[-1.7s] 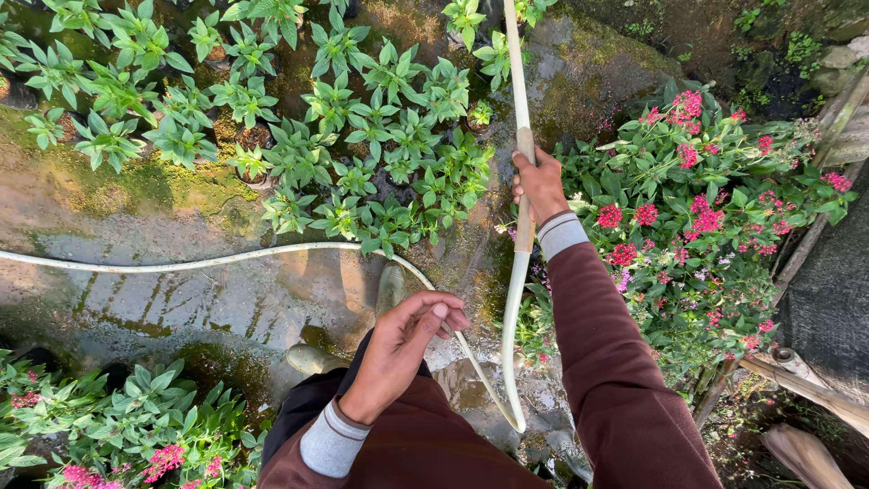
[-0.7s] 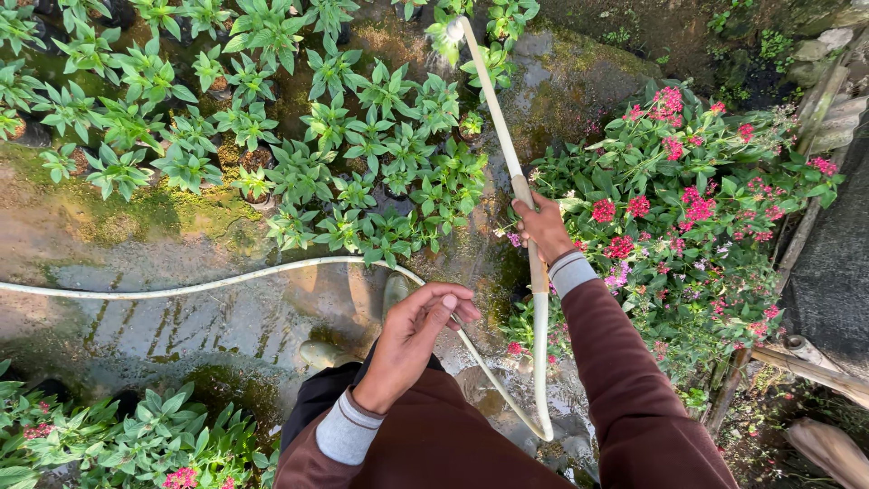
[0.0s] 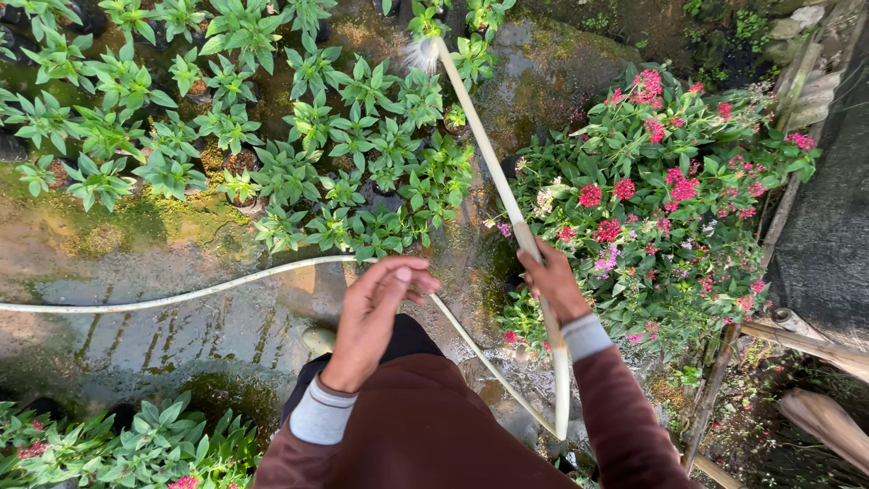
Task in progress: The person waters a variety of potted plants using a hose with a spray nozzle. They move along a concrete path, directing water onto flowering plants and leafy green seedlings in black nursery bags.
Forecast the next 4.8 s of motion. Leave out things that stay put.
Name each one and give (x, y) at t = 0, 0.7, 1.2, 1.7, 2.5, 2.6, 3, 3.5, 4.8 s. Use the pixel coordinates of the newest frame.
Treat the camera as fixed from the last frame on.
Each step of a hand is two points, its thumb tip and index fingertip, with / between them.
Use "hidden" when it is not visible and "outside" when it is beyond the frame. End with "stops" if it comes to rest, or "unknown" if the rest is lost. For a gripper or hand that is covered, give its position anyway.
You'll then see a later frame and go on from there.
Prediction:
white hose with spray wand: (511, 205) (484, 271) (467, 288) (451, 331) (443, 336) (443, 340) (441, 354) (437, 345) (459, 290)
left hand: (405, 275)/(425, 266) (316, 289)/(339, 278) (271, 310)/(295, 300) (238, 299)/(265, 287) (222, 297)/(251, 284) (221, 297)/(250, 284) (213, 296)/(245, 284) (202, 290)/(234, 277) (286, 300)/(315, 286)
right hand: (516, 252)/(520, 232) (491, 326)/(501, 305) (470, 343)/(479, 322) (460, 396)/(475, 371) (451, 401)/(464, 376) (452, 407)/(465, 381) (452, 416)/(461, 390) (449, 408)/(460, 382) (459, 344)/(471, 324)

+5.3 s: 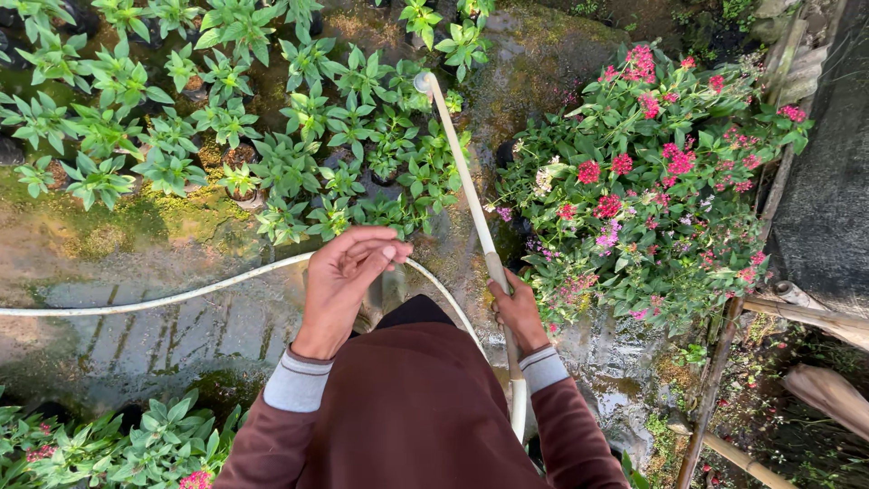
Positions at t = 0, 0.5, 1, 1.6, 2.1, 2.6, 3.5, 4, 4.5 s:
white hose with spray wand: (485, 234) (499, 155) (501, 93) (502, 65) (511, 60) (539, 69) (546, 83) (544, 144) (545, 142)
left hand: (387, 253)/(392, 233) (422, 240)/(438, 225) (415, 216)/(436, 198) (424, 209)/(456, 207) (430, 205)/(463, 206) (427, 207)/(461, 207) (434, 211)/(468, 213) (450, 215)/(484, 216) (450, 216)/(485, 217)
right hand: (486, 279)/(494, 264) (498, 195)/(504, 181) (498, 122)/(503, 120) (497, 91)/(498, 90) (507, 86)/(508, 83) (531, 95)/(532, 92) (541, 111)/(542, 108) (545, 176)/(549, 169) (544, 176)/(546, 171)

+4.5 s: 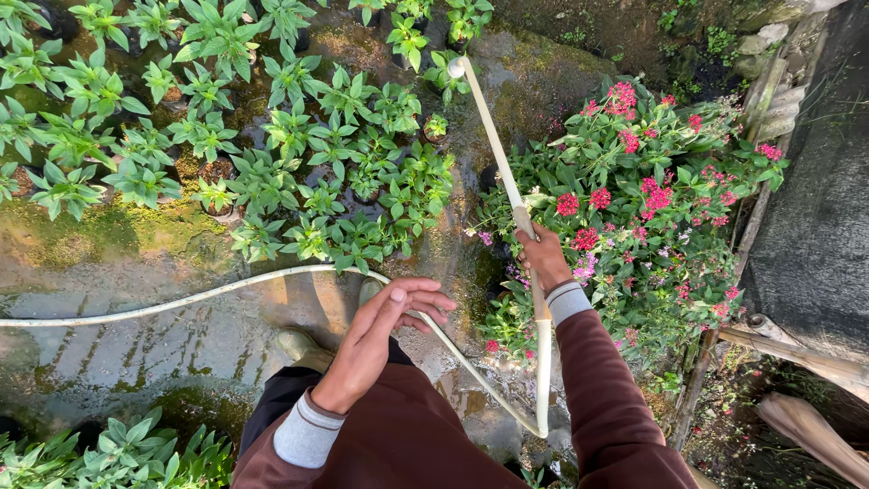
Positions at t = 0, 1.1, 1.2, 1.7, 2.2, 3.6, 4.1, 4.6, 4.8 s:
white hose with spray wand: (513, 193) (508, 267) (507, 269) (510, 270) (511, 275) (466, 409) (462, 440) (473, 455) (481, 466)
left hand: (397, 289)/(436, 287) (420, 302)/(458, 301) (421, 304)/(457, 302) (421, 314)/(459, 311) (425, 325)/(462, 323) outside/(321, 476) outside outside outside
right hand: (510, 227)/(515, 219) (513, 315)/(521, 299) (512, 316)/(520, 300) (511, 315)/(521, 298) (513, 321)/(524, 304) (466, 471)/(477, 444) outside/(473, 471) outside/(486, 487) outside

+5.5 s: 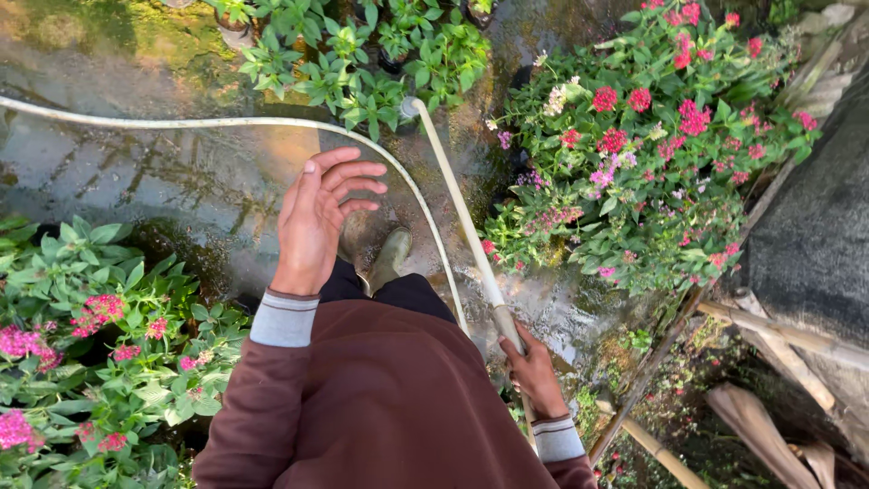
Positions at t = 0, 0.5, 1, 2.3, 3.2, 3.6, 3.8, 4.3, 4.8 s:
white hose with spray wand: (490, 283) (456, 286) (416, 288) (391, 268) (356, 255) (345, 211) (343, 189) (375, 132) (397, 78)
left hand: (308, 161)/(356, 153) (210, 139)/(269, 129) (89, 155)/(157, 139) (114, 163)/(185, 152) outside/(6, 155) outside outside outside outside
right hand: (501, 341)/(509, 319) (471, 349)/(479, 325) (426, 352)/(441, 328) (401, 323)/(418, 298) (363, 315)/(380, 289) (349, 266)/(365, 248) (347, 239)/(360, 225) (378, 183)/(393, 173) (397, 126)/(410, 119)

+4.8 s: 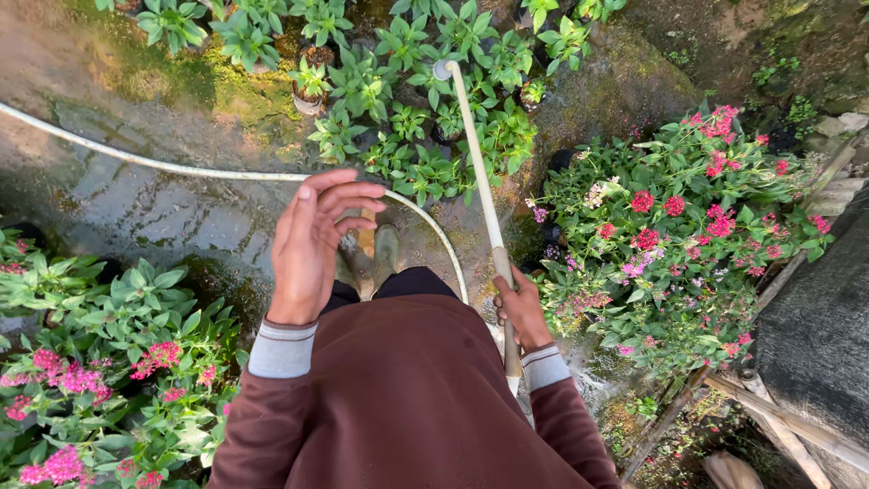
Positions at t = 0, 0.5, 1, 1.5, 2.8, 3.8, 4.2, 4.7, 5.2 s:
white hose with spray wand: (493, 230) (479, 222) (433, 208) (433, 202) (490, 114) outside outside outside outside
left hand: (304, 186)/(353, 176) (283, 119)/(337, 116) (172, 26)/(239, 35) (127, 11)/(194, 16) outside/(366, 11) outside outside/(418, 3) outside outside
right hand: (493, 275)/(497, 261) (475, 268)/(487, 256) (422, 257)/(440, 246) (417, 250)/(430, 244) (479, 154)/(483, 152) outside outside outside outside

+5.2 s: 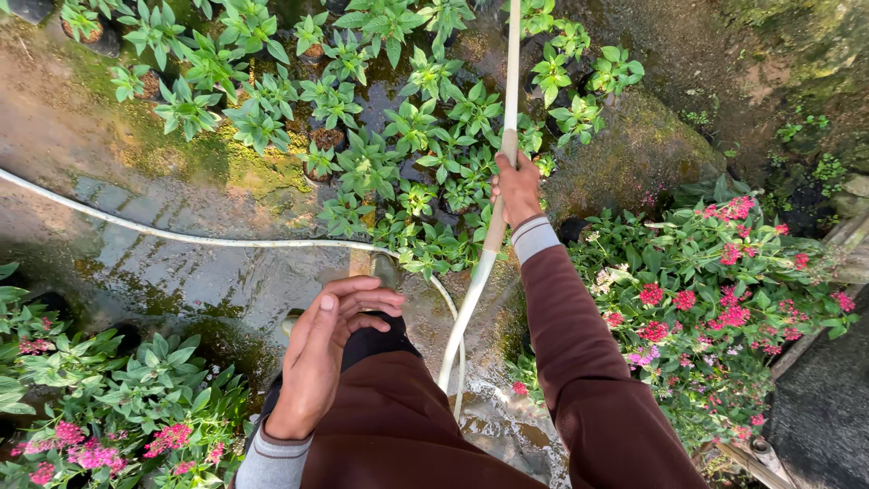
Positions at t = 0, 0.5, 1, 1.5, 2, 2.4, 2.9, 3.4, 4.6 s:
white hose with spray wand: (511, 117) (504, 105) (493, 164) (484, 179) (471, 175) (459, 210) (431, 285) (412, 285) (426, 363)
left hand: (328, 294)/(376, 283) (315, 288)/(367, 277) (337, 288)/(388, 278) (370, 302)/(420, 293) (322, 312)/(379, 297) (256, 346)/(322, 325) (128, 398)/(204, 373) (84, 445)/(161, 415) (130, 428)/(202, 405)
right hand: (493, 142)/(499, 133) (484, 130)/(491, 123) (481, 199)/(493, 186) (471, 215)/(480, 205) (459, 208)/(463, 198) (449, 255)/(459, 239) (425, 334)/(434, 316) (402, 325)/(416, 305) (420, 418)/(433, 391)

